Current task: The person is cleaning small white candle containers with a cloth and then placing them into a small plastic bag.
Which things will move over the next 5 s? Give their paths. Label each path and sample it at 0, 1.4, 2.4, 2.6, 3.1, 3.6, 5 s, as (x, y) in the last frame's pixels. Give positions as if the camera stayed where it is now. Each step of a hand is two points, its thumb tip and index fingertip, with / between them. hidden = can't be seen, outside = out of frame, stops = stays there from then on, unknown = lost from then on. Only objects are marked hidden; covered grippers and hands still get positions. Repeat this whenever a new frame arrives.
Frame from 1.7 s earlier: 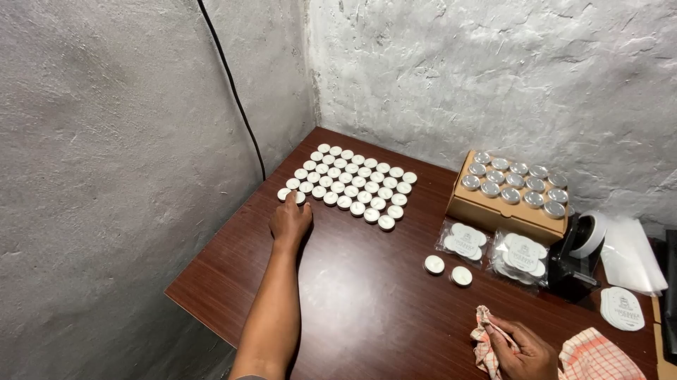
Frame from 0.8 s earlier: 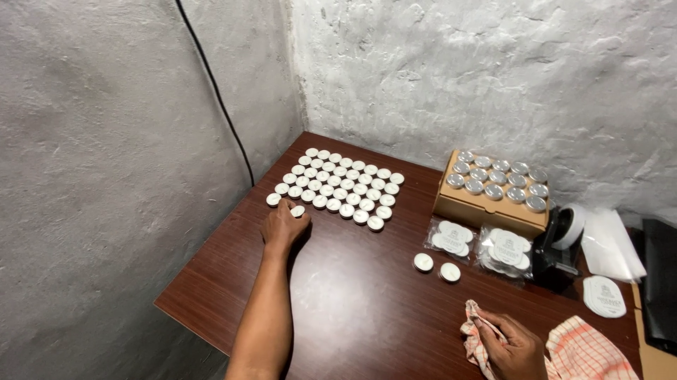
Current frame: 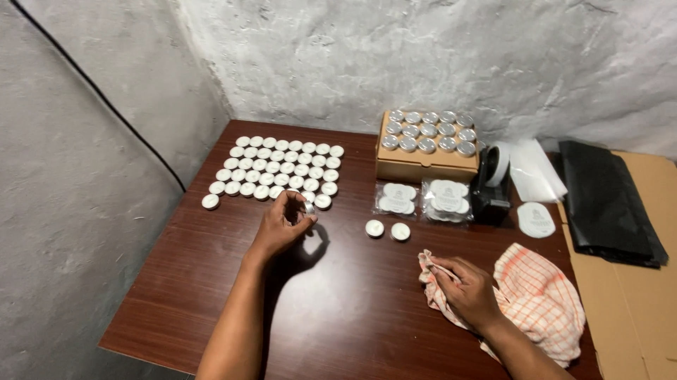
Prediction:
white tealight candle in metal cup: (309, 208) (399, 271) (402, 280) (404, 278) (406, 277) (405, 270) (406, 278)
left hand: (314, 218)/(303, 205) (398, 286)/(399, 261) (401, 288)/(407, 266) (401, 286)/(408, 259) (403, 283)/(412, 262) (400, 275)/(408, 254) (407, 289)/(409, 262)
right hand: (435, 272)/(432, 262) (420, 276)/(413, 269) (414, 277)/(407, 272) (415, 273)/(407, 268) (415, 276)/(411, 265) (417, 277)/(416, 269) (415, 281)/(411, 275)

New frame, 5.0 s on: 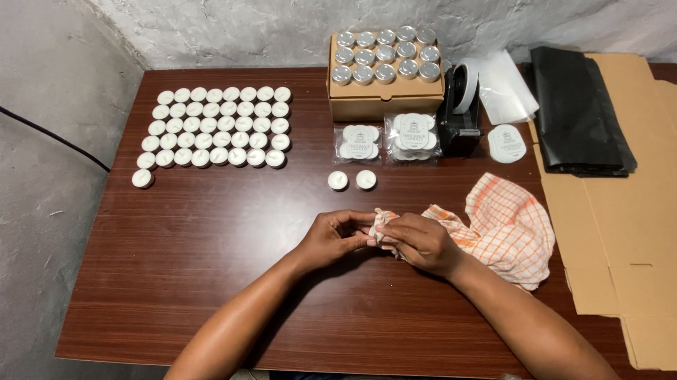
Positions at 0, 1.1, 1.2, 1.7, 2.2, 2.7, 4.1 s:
orange and white checked cloth: (494, 233) (495, 235) (495, 236) (492, 241) (491, 238) (487, 240) (482, 243)

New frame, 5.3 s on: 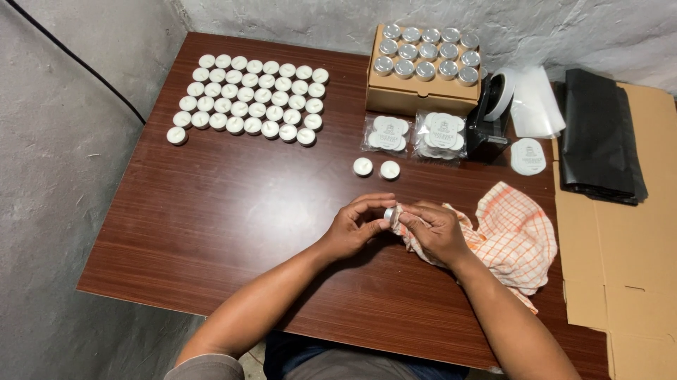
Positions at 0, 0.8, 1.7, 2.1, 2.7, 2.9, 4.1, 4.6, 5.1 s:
white tealight candle in metal cup: (389, 215) (387, 211) (391, 217) (394, 220) (390, 218) (387, 213) (391, 223) (393, 219) (367, 189)
left hand: (389, 223)/(393, 199) (389, 218)/(385, 200) (392, 227)/(392, 206) (394, 230)/(398, 202) (388, 225)/(390, 204) (389, 222)/(384, 202) (394, 232)/(395, 208) (394, 230)/(395, 202) (369, 204)/(361, 180)

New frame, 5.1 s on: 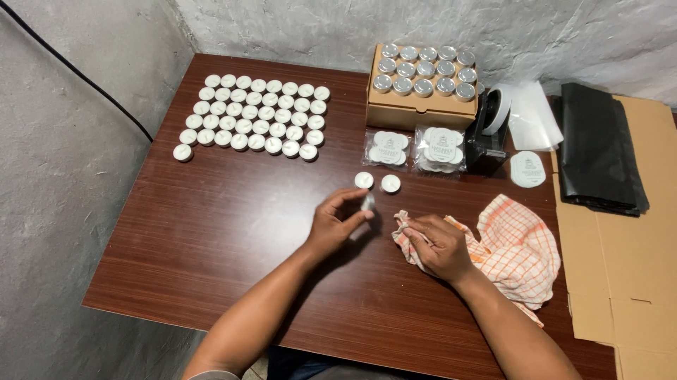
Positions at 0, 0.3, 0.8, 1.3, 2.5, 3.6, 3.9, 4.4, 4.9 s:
white tealight candle in metal cup: (368, 203) (337, 183) (338, 180) stops
white tealight candle in metal cup: (183, 153) (183, 153) (183, 153) (183, 153) (164, 158) (188, 142) (241, 138) (346, 180) (367, 199)
orange and white checked cloth: (505, 252) (506, 252) (508, 252) (508, 252) (495, 234) (506, 254) stops
left hand: (371, 218)/(363, 194) (343, 191)/(338, 171) (342, 188)/(340, 166) (344, 187)/(341, 163) (201, 152)/(166, 135) (207, 143)/(178, 124) (255, 149)/(231, 120) (346, 190)/(341, 160) (365, 209)/(363, 184)
right hand: (404, 231)/(403, 224) (410, 226)/(408, 220) (413, 224)/(412, 220) (410, 224)/(410, 219) (414, 226)/(414, 217) (411, 227)/(409, 215) (418, 220)/(415, 213) (424, 214)/(424, 204) (417, 218)/(418, 208)

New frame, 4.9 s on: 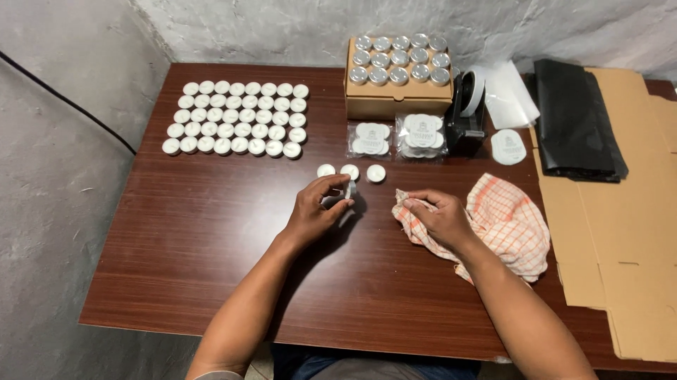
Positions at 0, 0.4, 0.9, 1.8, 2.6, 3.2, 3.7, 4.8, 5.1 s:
white tealight candle in metal cup: (350, 190) (353, 193) (353, 193) (373, 208) (376, 219) (379, 218) (377, 206) (376, 218) (380, 220)
left hand: (352, 201)/(348, 176) (355, 203)/(350, 181) (355, 204)/(350, 181) (375, 222)/(371, 195) (376, 229)/(378, 212) (378, 227)/(382, 203) (377, 218)/(374, 195) (379, 227)/(380, 202) (378, 232)/(378, 197)
right hand: (404, 205)/(404, 195) (403, 203)/(402, 194) (404, 206)/(401, 197) (386, 215)/(384, 210) (386, 218)/(380, 213) (391, 216)/(385, 208) (388, 215)/(385, 206) (384, 222)/(380, 215) (388, 218)/(385, 212)

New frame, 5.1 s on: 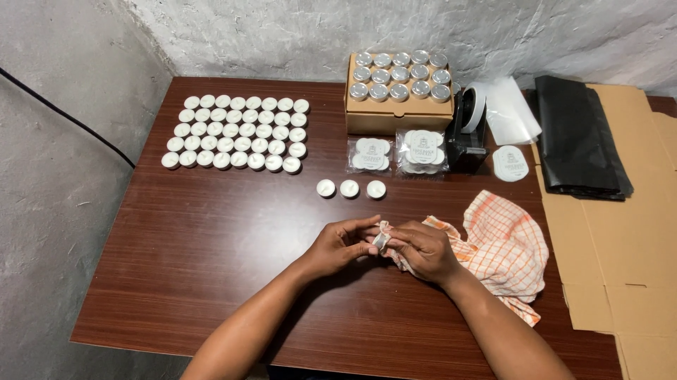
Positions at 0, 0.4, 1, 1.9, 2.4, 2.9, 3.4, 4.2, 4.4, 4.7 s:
left hand: (378, 252)/(379, 216) (378, 253)/(383, 219) (374, 240)/(377, 212) (380, 249)/(379, 220) (378, 257)/(382, 229) (376, 259)/(382, 228) (376, 258)/(383, 229) (379, 245)/(376, 218) stops
right hand: (389, 238)/(386, 232) (391, 237)/(388, 231) (389, 239)/(389, 231) (385, 247)/(382, 242) (383, 251)/(379, 247) (387, 244)/(385, 240) (388, 243)/(386, 238) (389, 241)/(388, 236) (386, 244)/(385, 238) (386, 245)/(384, 241)

